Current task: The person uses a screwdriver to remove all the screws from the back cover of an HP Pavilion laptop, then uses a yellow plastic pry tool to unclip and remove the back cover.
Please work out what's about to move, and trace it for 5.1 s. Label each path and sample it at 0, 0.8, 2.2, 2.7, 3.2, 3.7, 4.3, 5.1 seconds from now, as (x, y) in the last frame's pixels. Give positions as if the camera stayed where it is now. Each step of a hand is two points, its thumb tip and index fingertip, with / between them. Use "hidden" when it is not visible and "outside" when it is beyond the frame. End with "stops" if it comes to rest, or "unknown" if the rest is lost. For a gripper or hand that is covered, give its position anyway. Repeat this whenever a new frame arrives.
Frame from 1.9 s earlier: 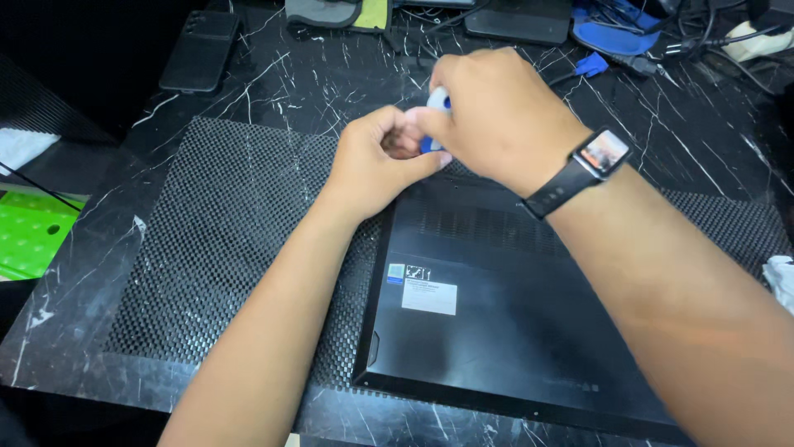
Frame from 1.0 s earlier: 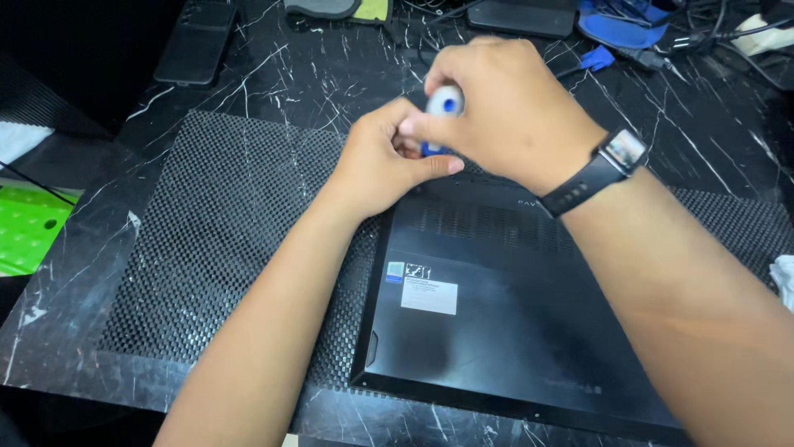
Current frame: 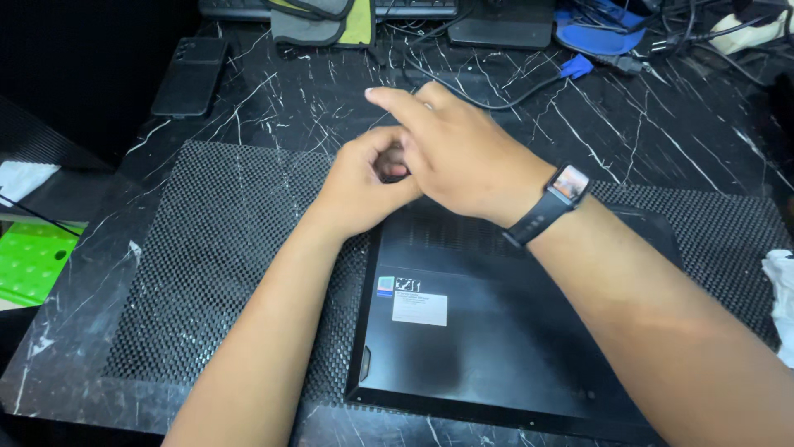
gray and blue screwdriver: (399, 148) (393, 145) (520, 158) (603, 206) outside outside outside outside
tiny screw: hidden hidden hidden (537, 182) (753, 278) hidden hidden hidden
left hand: (427, 184)/(424, 155) (423, 180)/(437, 156) (386, 206)/(396, 196) (525, 179)/(524, 194) (721, 272)/(710, 288) (483, 233)/(491, 177) (551, 344)/(557, 299) (579, 398)/(585, 360)
right hand: (419, 148)/(374, 102) (406, 173)/(370, 112) (483, 181)/(481, 154) (544, 201)/(563, 196) (786, 300)/(792, 311) outside outside outside

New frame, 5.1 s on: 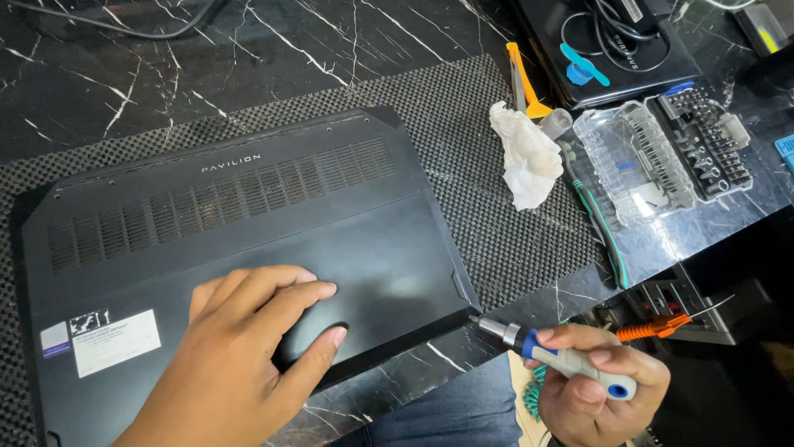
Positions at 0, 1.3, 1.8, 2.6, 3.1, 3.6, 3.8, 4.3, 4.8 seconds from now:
gray and blue screwdriver: (553, 355) (550, 373) (551, 369) (528, 362) (562, 351) (543, 350) (559, 345) (561, 356) (542, 363)
left hand: (333, 346)/(334, 302) (364, 347)/(364, 305) (361, 350)/(361, 304) (508, 390)/(539, 379) (521, 367)/(554, 362) (517, 374)/(543, 362) (524, 378)/(552, 345) (524, 376)/(550, 357) (509, 354)/(502, 335)
right hand: (592, 396)/(605, 364) (560, 425)/(593, 378) (613, 423)/(577, 381) (555, 382)/(546, 353) (558, 396)/(609, 319) (547, 401)/(535, 372) (582, 363)/(595, 336) (584, 375)/(601, 317) (569, 380)/(562, 345)

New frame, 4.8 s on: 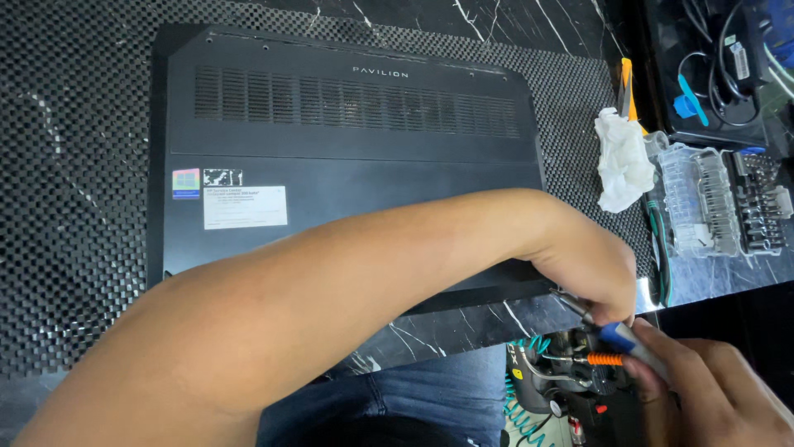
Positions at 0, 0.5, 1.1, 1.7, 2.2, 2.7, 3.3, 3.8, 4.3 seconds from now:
gray and blue screwdriver: (623, 339) (624, 357) (622, 352) (622, 352) (621, 351) (620, 361) (628, 349) (633, 340) (650, 307)
left hand: (598, 323)/(597, 305) (594, 348)/(603, 354) (587, 345)/(599, 350) (595, 359)/(611, 354) (585, 352)/(606, 367) (604, 357)/(612, 371) (589, 361)/(594, 355) (593, 360)/(622, 337) (624, 342)/(610, 321)
right hand: (636, 360)/(639, 329) (633, 388)/(675, 341) (595, 396)/(634, 360) (589, 402)/(623, 361) (666, 396)/(622, 355) (611, 415)/(612, 359) (630, 390)/(624, 372) (640, 374)/(677, 346) (670, 342)/(676, 353)

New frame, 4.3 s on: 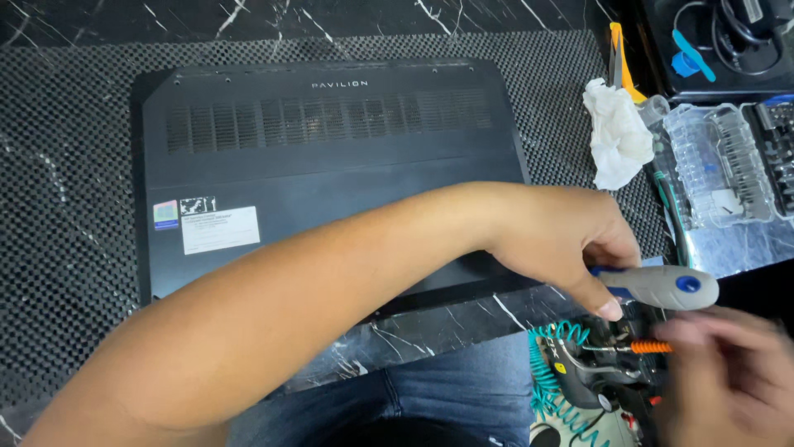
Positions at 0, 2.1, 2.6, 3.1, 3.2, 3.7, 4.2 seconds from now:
gray and blue screwdriver: (639, 284) hidden hidden (433, 362) (434, 362) (444, 355) (442, 355)
tiny screw: hidden hidden hidden (363, 303) (363, 303) (363, 303) (385, 305)
right hand: (683, 320)/(690, 331) (717, 132)/(709, 130) (544, 383)/(534, 395) (439, 390)/(452, 366) (440, 388)/(451, 363) (465, 370)/(452, 384) (450, 359)/(446, 356)

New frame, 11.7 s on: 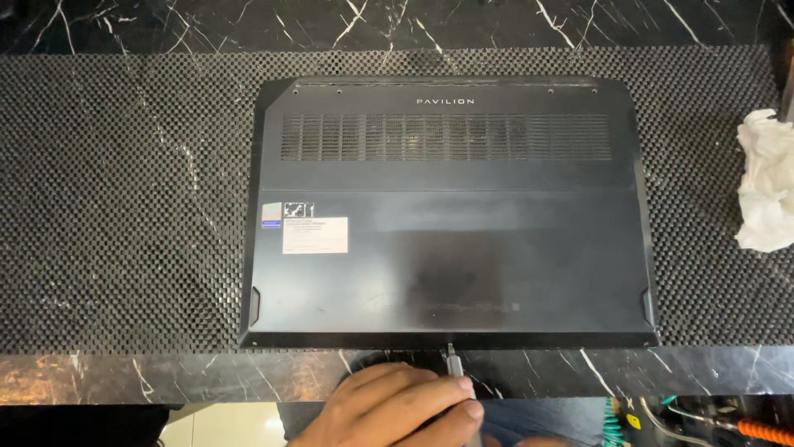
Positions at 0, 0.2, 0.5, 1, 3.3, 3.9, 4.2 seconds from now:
gray and blue screwdriver: (465, 400) (459, 391) (451, 391) (423, 411) (104, 302) (88, 204) (73, 241)
left hand: (467, 425)/(479, 420) (479, 424)/(468, 397) (458, 420)/(449, 398) (411, 435)/(411, 401) (145, 303)/(163, 262) (179, 207)/(142, 195) (287, 206)/(233, 187)

